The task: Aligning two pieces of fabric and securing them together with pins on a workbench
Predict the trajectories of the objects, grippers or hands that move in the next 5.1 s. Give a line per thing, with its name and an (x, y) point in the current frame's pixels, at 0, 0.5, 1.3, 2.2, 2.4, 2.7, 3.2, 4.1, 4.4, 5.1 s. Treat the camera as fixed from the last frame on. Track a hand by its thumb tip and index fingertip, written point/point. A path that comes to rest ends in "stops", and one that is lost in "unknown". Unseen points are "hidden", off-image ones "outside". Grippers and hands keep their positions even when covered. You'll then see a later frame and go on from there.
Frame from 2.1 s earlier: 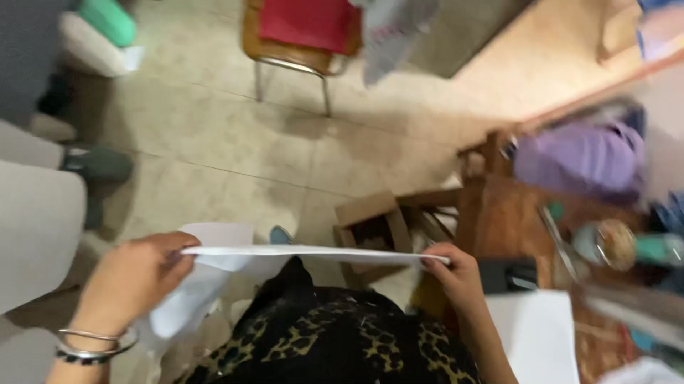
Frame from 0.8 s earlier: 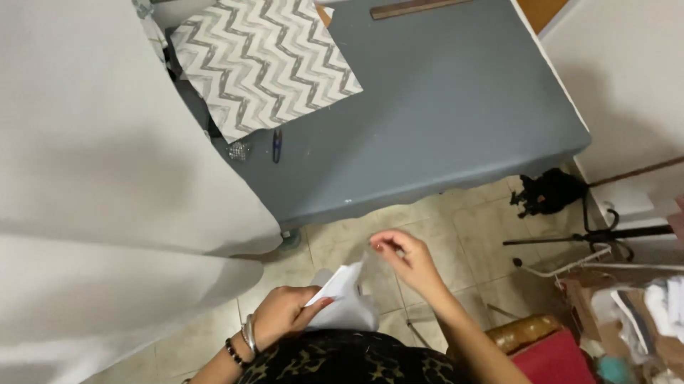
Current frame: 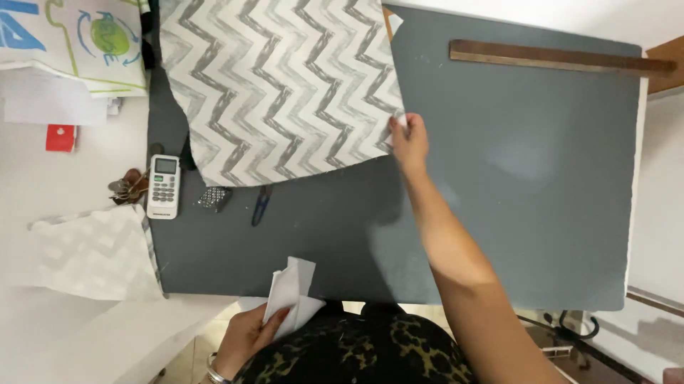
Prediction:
white rectangular fabric panel: (291, 293) (373, 317) (395, 322) (418, 347) (406, 337) (407, 339) (566, 242) (517, 176) (513, 176) (512, 180)
white rectangular fabric panel: hidden hidden outside outside outside outside (448, 274) (443, 94) (326, 87) (388, 110)
grey chevron fabric square: (280, 80) (472, 171) (463, 186) (520, 209) stops
left hand: (283, 313)/(269, 328) (375, 332)/(362, 344) (369, 370)/(364, 332) (339, 379)/(344, 354) (293, 352)/(298, 333) (256, 338)/(266, 318) (401, 124)/(368, 147) (397, 39)/(402, 37) (275, 62)/(272, 64) (461, 148)/(444, 144)
right hand: (395, 120)/(400, 124) (541, 244)/(541, 239) (538, 258)/(549, 253) outside/(490, 378) outside outside outside (468, 266)/(467, 260) (463, 266)/(462, 261) (566, 182)/(587, 169)

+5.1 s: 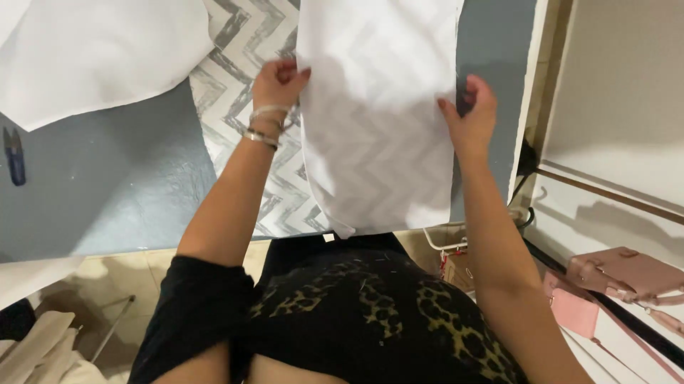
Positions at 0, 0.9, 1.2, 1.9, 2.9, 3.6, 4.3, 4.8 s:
white rectangular fabric panel: (379, 107) (382, 156) (406, 81) (372, 105) (371, 109) (366, 102) stops
left hand: (309, 71)/(295, 66) (400, 111)/(411, 105) (305, 57)/(312, 28) (311, 206)/(309, 194) (293, 62)/(275, 50) (281, 6)/outside (279, 15)/(273, 10) (284, 11)/(273, 13)
right hand: (444, 100)/(470, 79) (404, 118)/(422, 30) outside (435, 199)/(426, 197) outside (439, 4)/outside outside (450, 36)/(455, 37)

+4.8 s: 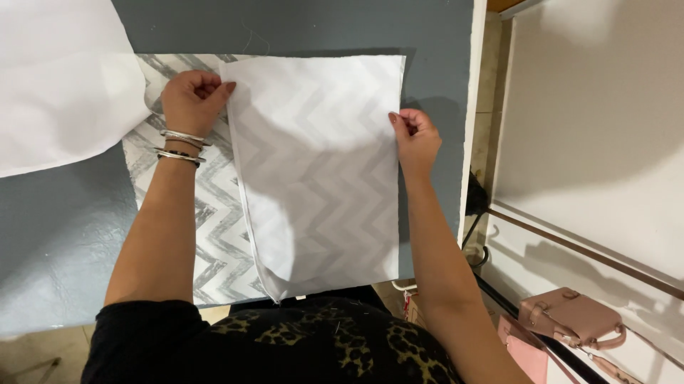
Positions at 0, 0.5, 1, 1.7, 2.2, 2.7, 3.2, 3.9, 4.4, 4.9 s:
white rectangular fabric panel: (318, 173) (324, 173) (322, 171) (321, 184) (326, 206) (327, 208) (329, 203) (324, 172) (329, 173) (332, 168)
right hand: (394, 116)/(398, 116) (396, 117)/(401, 115) (394, 114)/(404, 109) (398, 172)/(407, 164) (397, 258)/(407, 250) (392, 265)/(404, 258) (390, 264)/(404, 257) (390, 266)/(406, 257) (388, 270)/(404, 259) (371, 244)/(385, 236)

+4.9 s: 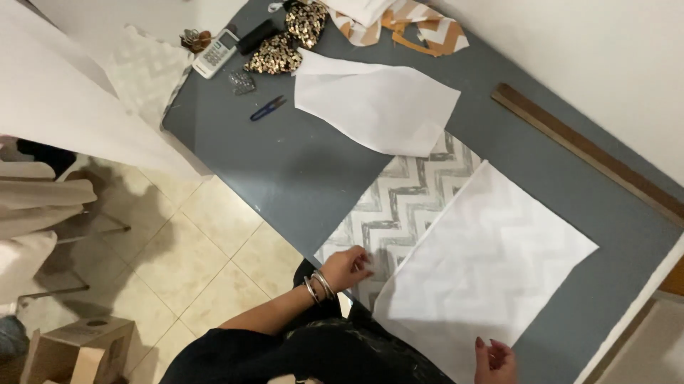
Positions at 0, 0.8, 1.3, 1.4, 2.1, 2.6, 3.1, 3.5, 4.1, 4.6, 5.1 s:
white rectangular fabric panel: (481, 272) (481, 272) (481, 272) (481, 272) (481, 272) (481, 272) (481, 272) (481, 272) (473, 272) (466, 276) (465, 275)
grey chevron fabric square: (401, 208) (401, 208) (401, 208) (401, 208) (401, 208) (401, 208) (401, 208) (401, 208) (407, 183) (406, 176) (405, 177)
sequined heart-shaped pincushion: (274, 57) (286, 65) (312, 145) (334, 194) (331, 206) (316, 191) stops
pink-headed sewing pin: hidden hidden hidden hidden hidden (391, 238) (517, 295) (573, 286) (594, 263) (587, 253) (581, 252)
left hand: (370, 273)/(364, 260) (276, 77)/(276, 39) (314, 149)/(312, 120) (322, 201)/(328, 166) (326, 225)/(334, 193) (377, 223)/(381, 203) (527, 284)/(531, 282) (527, 312)/(536, 340) (574, 237)/(583, 220) (576, 242)/(572, 240) (578, 242)/(572, 239)
right hand: (480, 339)/(492, 346) (370, 278)/(381, 279) (395, 252)/(403, 247) (389, 233)/(395, 227) (332, 206)/(333, 201) (404, 229)/(405, 227) (534, 289)/(538, 288) (595, 282)/(590, 282) (617, 260)/(610, 261) (608, 254)/(602, 255) (600, 252)/(598, 255)

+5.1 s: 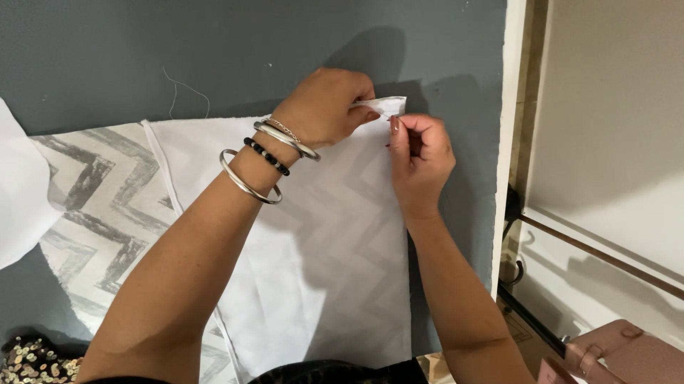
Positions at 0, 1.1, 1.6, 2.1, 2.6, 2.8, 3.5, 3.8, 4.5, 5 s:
white rectangular fabric panel: (310, 243) (312, 243) (311, 236) (312, 226) (307, 228) (306, 229) (317, 233) (317, 232) (316, 231) (312, 227)
grey chevron fabric square: (112, 219) (118, 212) (174, 280) (177, 278) (180, 281) (181, 277) (192, 283) (199, 275) (192, 279) (188, 275)
pink-headed sewing pin: (390, 117) (380, 126) (376, 110) stops
pink-headed sewing pin: hidden hidden hidden hidden hidden hidden (242, 322) (268, 335) (299, 282) (279, 226)
left hand: (373, 111)/(364, 112) (367, 104)/(373, 119) (307, 104)/(305, 105) (238, 116)/(235, 110) (230, 117)/(225, 113) (232, 117)/(226, 112) (242, 124)/(236, 107) (245, 127)/(235, 109) (247, 113)/(244, 115) (210, 120)/(201, 115)
right hand: (398, 123)/(400, 126) (378, 133)/(379, 136) (373, 135)/(392, 123) unknown

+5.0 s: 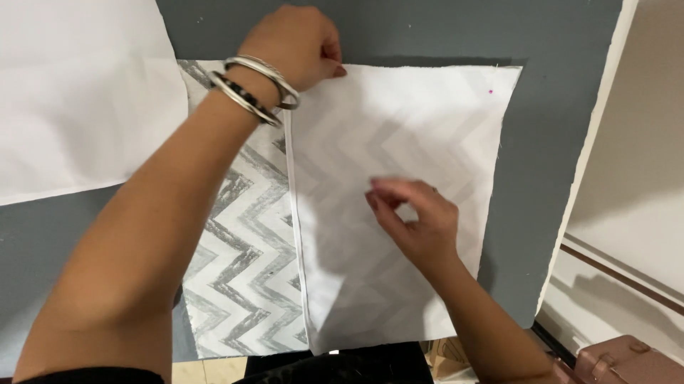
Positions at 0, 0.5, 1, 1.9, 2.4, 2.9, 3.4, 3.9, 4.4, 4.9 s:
white rectangular fabric panel: (393, 197) (390, 205) (394, 206) (391, 204) (395, 199) (392, 196) (392, 196) (379, 211) (400, 177) (388, 215)
grey chevron fabric square: (251, 235) (255, 235) (258, 235) (257, 233) (254, 234) (272, 276) (272, 276) (228, 207) (246, 202) (250, 256)
pink-headed sewing pin: (370, 190) (363, 89) (365, 94) (362, 99) (353, 86) (353, 86) (353, 86) (353, 86) hidden hidden
left hand: (342, 75)/(333, 69) (332, 77)/(331, 69) (340, 73)/(339, 74) (350, 76)/(345, 93) (293, 62)/(295, 43) unknown
right hand: (373, 197)/(374, 182) (363, 94)/(366, 89) (361, 104)/(356, 99) (359, 94)/(356, 96) (347, 100)/(362, 90) (301, 252)/(299, 210) (358, 367)/(344, 355) (481, 188)/(481, 189) (503, 106)/(525, 125) (369, 280)/(361, 264)

